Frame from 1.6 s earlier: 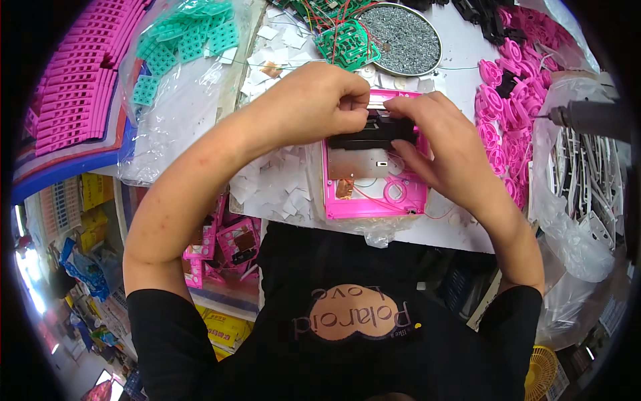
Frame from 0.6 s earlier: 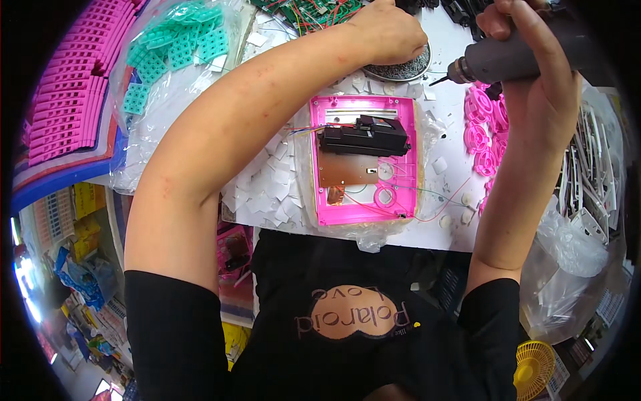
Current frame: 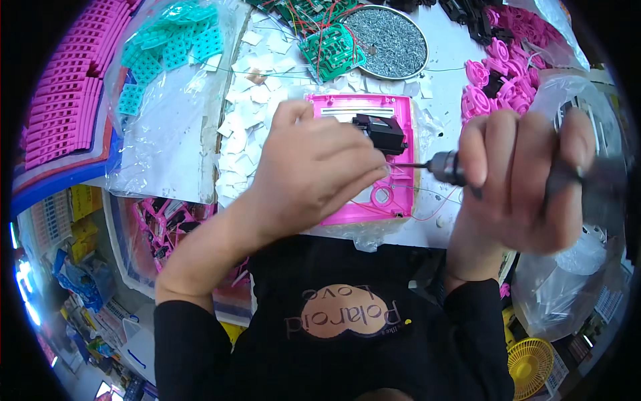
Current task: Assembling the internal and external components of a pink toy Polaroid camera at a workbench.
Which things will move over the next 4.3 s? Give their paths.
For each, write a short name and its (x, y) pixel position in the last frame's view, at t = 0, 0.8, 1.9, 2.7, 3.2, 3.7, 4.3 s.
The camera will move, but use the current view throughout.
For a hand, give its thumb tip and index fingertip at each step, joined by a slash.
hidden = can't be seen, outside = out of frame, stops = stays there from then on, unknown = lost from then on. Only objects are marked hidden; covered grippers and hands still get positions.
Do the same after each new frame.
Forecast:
black plastic mechanism module: (373, 134) (359, 136) (357, 141) stops
dark gray electric screwdriver: (546, 178) (530, 148) (527, 138) (539, 169) (540, 170) (536, 149) (527, 150)
left hand: (374, 167)/(377, 161) (344, 160)/(341, 125) (355, 167)/(349, 134) (359, 150)/(357, 146) (355, 151)/(353, 145) (350, 164)/(345, 129) (345, 167)/(353, 131)
right hand: (566, 202)/(574, 146) (489, 147)/(479, 92) (431, 119)/(418, 71) (527, 224)/(520, 140) (544, 211)/(545, 140) (462, 135)/(446, 88) (430, 132)/(425, 86)

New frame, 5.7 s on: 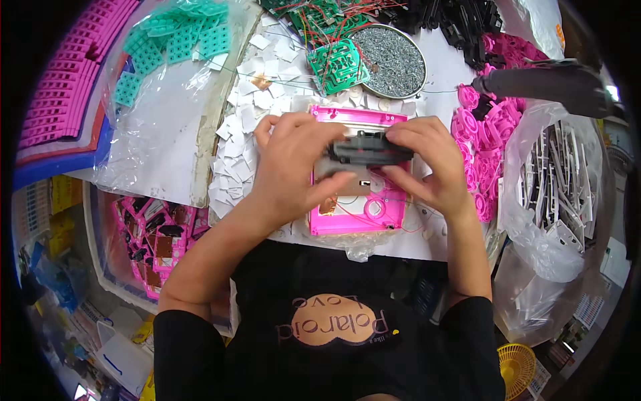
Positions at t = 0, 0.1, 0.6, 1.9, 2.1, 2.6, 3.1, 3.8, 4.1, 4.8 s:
pink toy camera shell: (359, 172) (359, 172) (359, 172) (359, 172) (359, 172) (359, 172) (359, 172) (361, 175) (210, 254) hidden
black plastic mechanism module: (369, 149) (370, 129) (362, 125) (375, 126) (375, 126) (375, 126) (375, 126) (388, 131) (177, 221) hidden
dark gray electric screwdriver: (551, 85) (551, 85) (551, 85) (562, 123) (558, 106) (537, 183) (541, 147) (542, 80) (551, 85) (551, 85)
left hand: (344, 176)/(340, 131) (345, 177)/(321, 125) (343, 171)/(338, 120) (414, 65)/(406, 60) (406, 56)/(398, 52) (379, 167)/(386, 163) (376, 149)/(381, 129) (371, 149)/(386, 109) (180, 248)/(184, 180) (360, 263)/(364, 245)
right hand: (388, 163)/(390, 128) (387, 140)/(388, 118) (386, 123)/(396, 95) (554, 114)/(516, 20) (511, 102)/(484, 35) (543, 221)/(542, 96) (502, 129)/(512, 70) (514, 89)/(479, 31) (515, 55)/(513, 49) (594, 201)/(601, 192)

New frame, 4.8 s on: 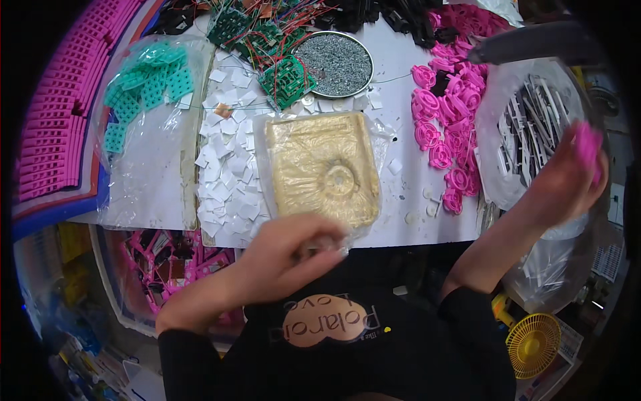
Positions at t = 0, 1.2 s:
small pink plastic ring: (587, 148) (339, 176)
left hand: (332, 255)/(334, 238) (334, 225)/(338, 197)
right hand: (572, 139)/(580, 128) (354, 185)/(354, 161)

